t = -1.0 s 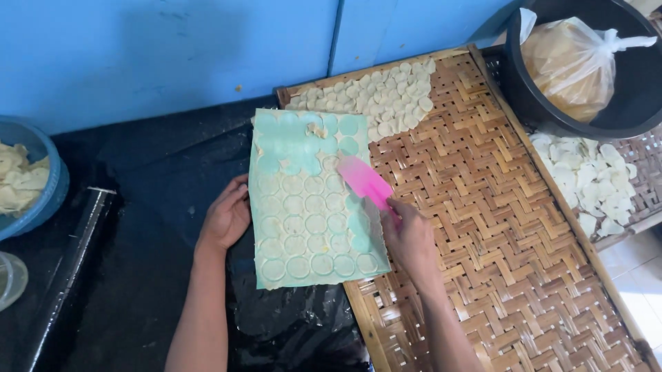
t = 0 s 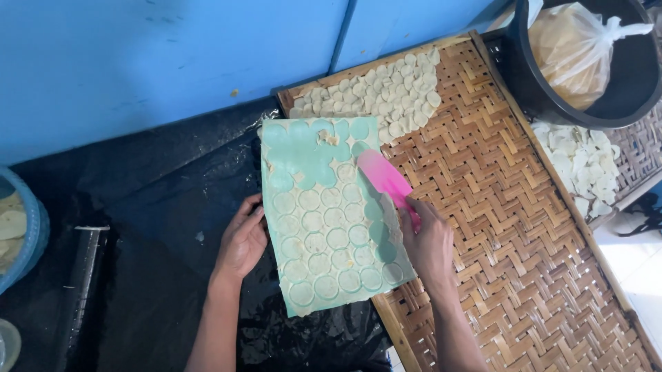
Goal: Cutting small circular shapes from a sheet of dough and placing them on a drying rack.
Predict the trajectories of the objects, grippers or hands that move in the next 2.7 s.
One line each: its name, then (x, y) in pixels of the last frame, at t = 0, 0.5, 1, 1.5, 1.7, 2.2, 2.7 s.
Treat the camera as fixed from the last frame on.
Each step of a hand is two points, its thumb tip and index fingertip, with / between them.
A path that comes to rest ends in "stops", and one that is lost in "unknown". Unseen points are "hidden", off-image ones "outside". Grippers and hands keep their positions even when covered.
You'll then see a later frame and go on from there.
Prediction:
pink plastic spatula: (389, 182) (393, 180) (390, 183) (385, 186) (380, 186) (378, 187) (359, 178)
right hand: (404, 211)/(409, 199) (407, 212)/(410, 200) (405, 212)/(409, 200) (402, 212)/(407, 200) (400, 211)/(402, 199) (401, 217)/(394, 208) (367, 213)/(375, 202)

